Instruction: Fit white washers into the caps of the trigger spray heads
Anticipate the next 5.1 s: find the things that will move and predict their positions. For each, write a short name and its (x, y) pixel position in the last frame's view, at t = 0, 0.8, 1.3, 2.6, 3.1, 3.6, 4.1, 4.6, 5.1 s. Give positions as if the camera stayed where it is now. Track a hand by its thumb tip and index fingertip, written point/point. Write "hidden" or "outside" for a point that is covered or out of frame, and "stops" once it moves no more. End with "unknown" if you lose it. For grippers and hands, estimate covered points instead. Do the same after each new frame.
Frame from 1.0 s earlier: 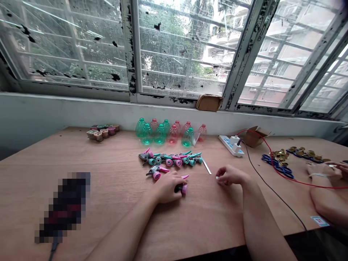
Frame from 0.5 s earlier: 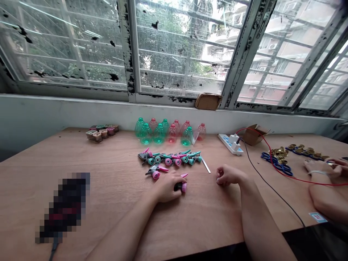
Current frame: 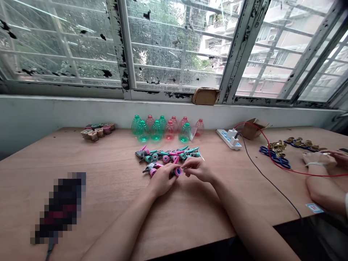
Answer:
pink and grey trigger spray head: (175, 172) (176, 171) (174, 174) (166, 166) (161, 168) (156, 169) stops
teal and grey trigger spray head: (195, 154) (195, 154) (195, 154) (195, 154) (195, 154) (196, 156) (206, 152) (181, 177) (183, 176)
left hand: (175, 176)/(183, 168) (177, 176)/(184, 168) (177, 177)/(183, 174) (172, 172)/(169, 172) (174, 170)/(174, 169) (181, 187)/(184, 186) (181, 187)/(184, 185) (181, 181)/(183, 168) (187, 191)/(187, 169)
right hand: (184, 172)/(182, 168) (180, 172)/(180, 172) (179, 174)/(178, 175) (205, 160)/(206, 160) (208, 155)/(208, 155) (196, 158)/(196, 154) (203, 151)/(204, 153) (185, 183)/(182, 177) (182, 180)/(190, 176)

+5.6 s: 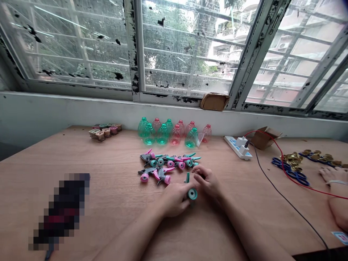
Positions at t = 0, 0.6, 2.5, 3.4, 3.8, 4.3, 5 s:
teal and grey trigger spray head: (190, 193) (191, 193) (190, 190) (190, 190) (189, 190) (190, 190) (178, 173)
metal tweezers: (195, 173) (202, 166) (202, 191) (200, 190) (218, 181) (244, 179) (200, 168)
small white washer: (193, 194) (194, 195) (193, 191) (194, 191) (211, 179) (236, 179) (237, 181)
left hand: (188, 201)/(196, 195) (196, 204)/(199, 193) (194, 199)/(197, 192) (195, 198)/(202, 187) (194, 200)/(198, 179) (195, 199)/(199, 182) (176, 176)/(182, 169)
right hand: (194, 175)/(193, 176) (202, 167)/(198, 167) (204, 192)/(206, 201) (199, 191)/(195, 197) (218, 183)/(215, 185) (245, 178)/(249, 184) (199, 166)/(196, 168)

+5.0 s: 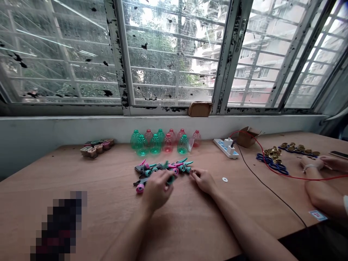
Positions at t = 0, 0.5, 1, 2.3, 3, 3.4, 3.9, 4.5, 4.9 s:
pink and grey trigger spray head: (140, 186) (140, 186) (147, 185) (183, 198) (185, 202) (184, 199) stops
teal and grey trigger spray head: (170, 179) (141, 183) (114, 186) stops
metal tweezers: (192, 172) (193, 172) (193, 173) (196, 196) (198, 201) (198, 199) (196, 200) (194, 198) (193, 198)
small white washer: hidden hidden (149, 187) (186, 199) (188, 204) (187, 201) (187, 200) stops
left hand: (170, 183)/(175, 175) (127, 178)/(132, 175) (145, 188)/(150, 187) (187, 205)/(187, 199) (186, 209)/(191, 201) (186, 207)/(190, 201) stops
right hand: (191, 171)/(189, 172) (193, 174)/(191, 177) (193, 174)/(191, 178) (202, 197)/(204, 202) (200, 200)/(208, 208) (200, 199)/(202, 207) (198, 200)/(200, 211) (195, 200)/(196, 210) (195, 200)/(193, 207)

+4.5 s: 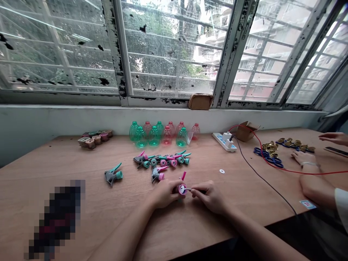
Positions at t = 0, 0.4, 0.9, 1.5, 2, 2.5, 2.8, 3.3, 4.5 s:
pink and grey trigger spray head: (157, 174) (157, 174) (157, 174) (157, 174) (157, 174) (157, 174) (159, 176) (171, 182) (175, 186)
pink and grey trigger spray head: (179, 188) (179, 189) (181, 189) (180, 188) (160, 165) (132, 161) (128, 167) stops
metal tweezers: (190, 189) (189, 189) (214, 172) (229, 170) (193, 167) (192, 171) (189, 170) (188, 176) (185, 186)
small white washer: (182, 188) (182, 189) (208, 171) (223, 170) stops
left hand: (184, 196)/(185, 192) (184, 196)/(185, 192) (184, 197)/(185, 192) (183, 195)/(185, 192) (162, 166)/(163, 162) (132, 163)/(130, 162) (157, 178)/(165, 175) (175, 187)/(180, 180) (178, 189)/(183, 187)
right hand: (192, 191)/(193, 200) (192, 191)/(189, 197) (216, 175)/(214, 177) (230, 170)/(231, 172) (195, 168)/(192, 169) (193, 173)/(190, 174) (193, 173)/(191, 176) (190, 177)/(188, 180) (189, 184)/(195, 189)

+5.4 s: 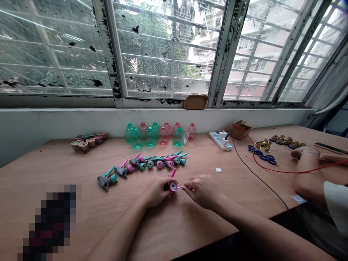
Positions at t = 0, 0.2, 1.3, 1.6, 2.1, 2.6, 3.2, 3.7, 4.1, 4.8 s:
pink and grey trigger spray head: (170, 186) (171, 186) (173, 186) (173, 187) (173, 187) (172, 184) (173, 185) (171, 185) (172, 185) (165, 175)
metal tweezers: (182, 187) (182, 188) (184, 186) (185, 188) (185, 190) (183, 187) (183, 185) (191, 180) (228, 166) (191, 162)
small white washer: (173, 186) (174, 186) (176, 187) (176, 188) (176, 189) (175, 185) (176, 185) (185, 179) (221, 166) (219, 169)
left hand: (173, 191)/(179, 186) (173, 192)/(178, 187) (174, 191)/(180, 187) (175, 192)/(180, 189) (176, 193)/(181, 191) (175, 191)/(179, 186) (176, 192)/(180, 188) (175, 192)/(179, 185) (175, 191)/(179, 186) (165, 179)/(171, 172)
right hand: (184, 187)/(191, 193) (185, 188)/(190, 193) (187, 186)/(191, 192) (186, 188)/(192, 194) (187, 190)/(192, 197) (185, 188)/(188, 196) (183, 187)/(183, 195) (193, 182)/(191, 186) (227, 166)/(229, 169) (194, 165)/(193, 169)

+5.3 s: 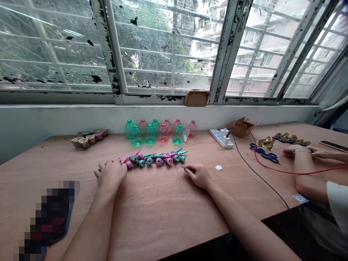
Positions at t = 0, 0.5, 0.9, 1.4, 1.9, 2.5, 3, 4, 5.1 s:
pink and grey trigger spray head: (134, 170) (107, 168) stops
pink and grey trigger spray head: (136, 158) (136, 158) (139, 154) (168, 173) (169, 183) (171, 184) (171, 184) (170, 182) (171, 186)
metal tweezers: (182, 167) (181, 166) (181, 166) (185, 167) (181, 180) (182, 185) (183, 182) (181, 181) (185, 185)
left hand: (122, 164)/(120, 163) (139, 161)/(142, 152) (137, 160)/(142, 150) (168, 178)/(173, 170) (173, 189)/(179, 182) (174, 189)/(180, 187) (174, 189)/(181, 184) (173, 188)/(180, 180) (176, 192)/(183, 186)
right hand: (186, 170)/(183, 171) (185, 169)/(183, 172) (186, 169)/(184, 172) (188, 169)/(185, 171) (185, 180)/(188, 184) (189, 185)/(191, 189) (190, 183)/(193, 188) (190, 185)/(188, 187) (188, 184)/(187, 187)

